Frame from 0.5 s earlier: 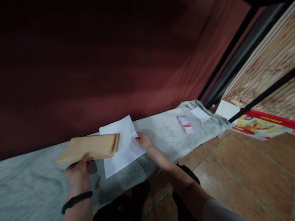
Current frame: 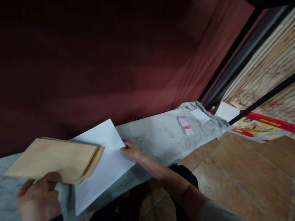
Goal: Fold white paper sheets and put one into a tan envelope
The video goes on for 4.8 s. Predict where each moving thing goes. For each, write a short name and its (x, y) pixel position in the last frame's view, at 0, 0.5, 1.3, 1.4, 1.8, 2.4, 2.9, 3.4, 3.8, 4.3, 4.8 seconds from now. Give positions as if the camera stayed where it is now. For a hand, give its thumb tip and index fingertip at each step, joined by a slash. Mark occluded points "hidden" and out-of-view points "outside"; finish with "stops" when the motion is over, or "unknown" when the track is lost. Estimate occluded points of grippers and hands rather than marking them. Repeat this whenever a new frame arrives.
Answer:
white paper sheet: hidden hidden hidden hidden (98, 164) (102, 160) (133, 150) (145, 143) stops
right hand: (122, 150)/(119, 149) (122, 153)/(119, 149) (146, 144)/(142, 144) (143, 146)/(139, 147) (144, 149)/(139, 150) (146, 150)/(141, 151) (146, 138)/(144, 143) (152, 138)/(149, 138) (153, 139)/(149, 137) (155, 134)/(153, 127) (148, 143)/(144, 137)

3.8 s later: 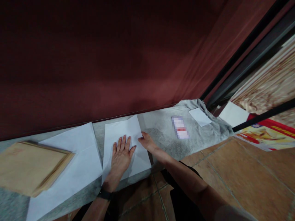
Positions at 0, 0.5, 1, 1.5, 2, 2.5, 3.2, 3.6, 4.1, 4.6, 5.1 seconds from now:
left hand: (134, 147)/(130, 138) (139, 153)/(137, 142) (141, 162)/(138, 150) (139, 163)/(134, 149) (128, 152)/(126, 142) (119, 148)/(113, 140) (118, 135)/(113, 128) (116, 140)/(109, 133) (129, 146)/(127, 137) (118, 150)/(110, 142) (132, 174)/(133, 156)
right hand: (140, 140)/(135, 138) (141, 135)/(141, 127) (132, 145)/(130, 137) (138, 144)/(138, 133) (131, 148)/(128, 138) (140, 140)/(140, 131) (128, 134)/(129, 127) (133, 134)/(135, 125) (132, 146)/(128, 137) (143, 140)/(144, 130) (142, 153)/(137, 145)

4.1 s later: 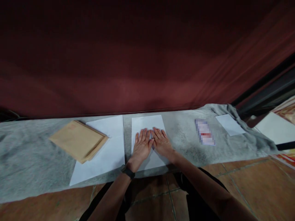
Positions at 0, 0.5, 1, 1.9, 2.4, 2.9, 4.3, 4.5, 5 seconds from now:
left hand: (152, 140)/(150, 131) (141, 141)/(135, 133) (153, 166)/(154, 150) (141, 169)/(151, 156) (142, 154)/(144, 154) (140, 148)/(140, 148) (137, 143)/(135, 140) (137, 144)/(133, 138) (152, 143)/(153, 133)
right hand: (153, 140)/(151, 132) (164, 136)/(165, 128) (163, 149)/(158, 140) (174, 155)/(163, 144) (169, 147)/(164, 145) (169, 144)/(169, 147) (169, 139)/(169, 141) (169, 139)/(169, 142) (150, 135)/(147, 130)

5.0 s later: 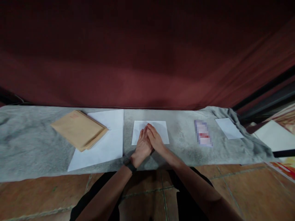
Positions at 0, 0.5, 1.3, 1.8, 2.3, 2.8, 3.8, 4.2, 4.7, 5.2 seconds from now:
left hand: (150, 140)/(152, 130) (144, 132)/(143, 123) (138, 134)/(134, 126) (152, 148)/(155, 135) (148, 145)/(144, 133) (150, 142)/(149, 132) (151, 137)/(149, 128) (145, 132)/(140, 124) (150, 135)/(151, 126) (145, 132)/(140, 124)
right hand: (149, 130)/(146, 125) (147, 130)/(149, 125) (161, 132)/(166, 124) (148, 139)/(148, 130) (157, 139)/(161, 129) (154, 137)/(154, 128) (156, 136)/(157, 126) (164, 133)/(166, 125) (152, 134)/(152, 126) (158, 133)/(161, 125)

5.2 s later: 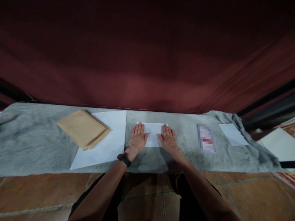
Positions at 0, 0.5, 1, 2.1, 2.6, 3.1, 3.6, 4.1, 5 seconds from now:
left hand: (147, 134)/(142, 126) (150, 141)/(150, 130) (145, 138)/(141, 128) (153, 134)/(153, 126) (151, 132)/(152, 124) (148, 132)/(145, 124) (144, 133)/(140, 125) (154, 147)/(155, 136) (145, 144)/(144, 133)
right hand: (160, 135)/(163, 127) (154, 139)/(155, 130) (161, 139)/(163, 130) (159, 139)/(161, 131) (153, 132)/(153, 125) (157, 133)/(162, 125) (164, 135)/(169, 127) (154, 142)/(154, 133) (164, 140)/(165, 131)

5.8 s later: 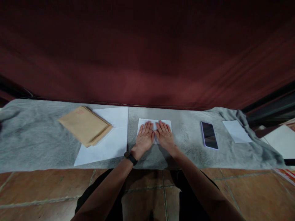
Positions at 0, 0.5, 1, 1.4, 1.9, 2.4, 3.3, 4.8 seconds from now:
left hand: (152, 133)/(152, 125) (151, 132)/(149, 123) (151, 132)/(147, 123) (154, 133)/(153, 125) (146, 131)/(143, 122) (154, 133)/(154, 124) (150, 131)/(148, 122) (144, 124)/(142, 116)
right hand: (156, 132)/(157, 124) (159, 131)/(163, 123) (165, 130)/(170, 123) (158, 134)/(159, 125) (166, 134)/(167, 125) (157, 135)/(157, 126) (161, 134)/(163, 125) (147, 140)/(150, 125)

